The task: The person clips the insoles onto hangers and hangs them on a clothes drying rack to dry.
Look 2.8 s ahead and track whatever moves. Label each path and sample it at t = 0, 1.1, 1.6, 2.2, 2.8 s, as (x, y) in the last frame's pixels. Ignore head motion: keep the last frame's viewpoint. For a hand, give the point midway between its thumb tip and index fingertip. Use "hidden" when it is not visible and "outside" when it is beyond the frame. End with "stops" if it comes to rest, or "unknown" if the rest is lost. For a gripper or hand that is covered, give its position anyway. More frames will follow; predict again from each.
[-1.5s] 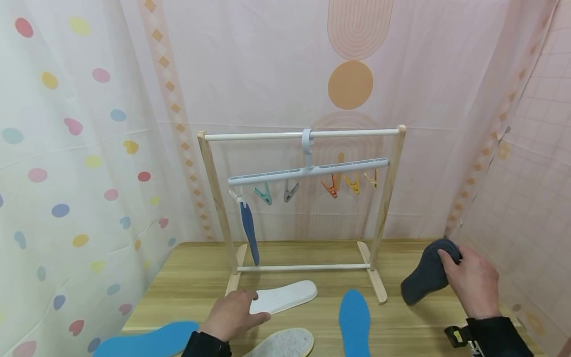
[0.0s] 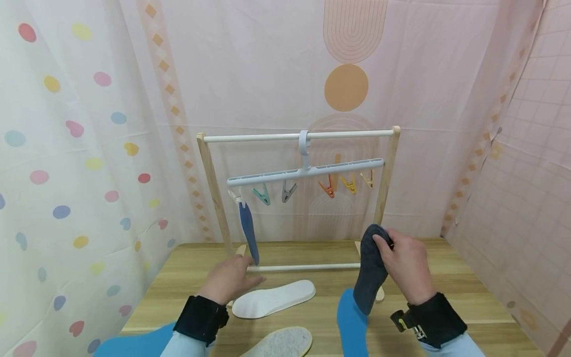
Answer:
dark grey insole: (371, 270) (327, 269) (317, 271) (310, 267) (303, 262)
left hand: (246, 273) (240, 235) (244, 211) (248, 204) (250, 199)
right hand: (366, 243) (309, 240) (297, 240) (288, 237) (282, 231)

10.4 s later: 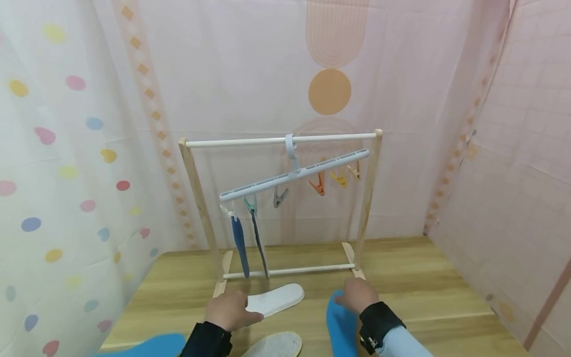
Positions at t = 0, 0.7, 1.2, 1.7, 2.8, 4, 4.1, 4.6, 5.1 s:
bright blue insole: (342, 326) (342, 326) (342, 326) (342, 326) (343, 321) (340, 317) (339, 317) (339, 315) (339, 311)
left hand: (242, 314) (245, 321) (250, 322) (253, 324) (256, 325) (258, 319) (258, 318) (257, 315) (255, 311)
right hand: (327, 297) (334, 307) (334, 306) (333, 304) (332, 302) (332, 303) (331, 303) (330, 299) (333, 291)

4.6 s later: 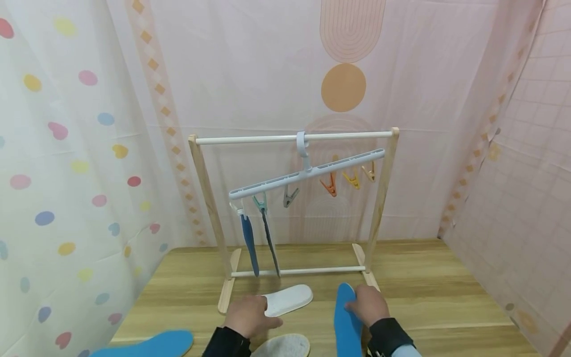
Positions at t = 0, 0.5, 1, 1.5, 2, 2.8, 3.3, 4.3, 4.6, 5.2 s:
bright blue insole: (347, 323) (347, 320) (346, 317) (344, 312) (343, 303) (342, 293) (337, 292) (333, 286) (331, 284) (329, 281)
left hand: (261, 317) (259, 311) (260, 306) (259, 301) (260, 293) (263, 282) (263, 273) (267, 252) (268, 243) (271, 226)
right hand: (336, 303) (339, 295) (336, 287) (332, 279) (330, 271) (328, 263) (324, 262) (320, 259) (318, 257) (315, 255)

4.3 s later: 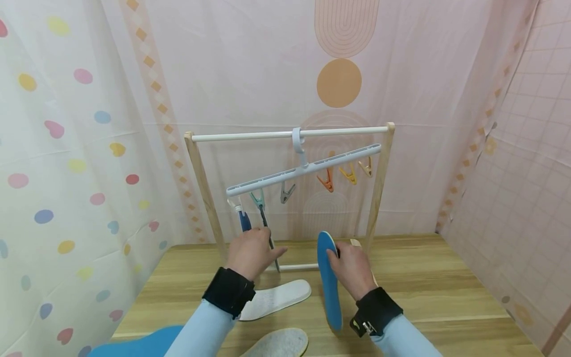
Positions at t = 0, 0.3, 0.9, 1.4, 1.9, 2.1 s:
bright blue insole: (329, 281) (328, 279) (325, 276) (322, 272) (320, 269) (319, 268)
left hand: (264, 248) (265, 239) (268, 222) (271, 210) (274, 201) (275, 199)
right hand: (317, 254) (316, 252) (312, 250) (309, 247) (307, 244) (306, 243)

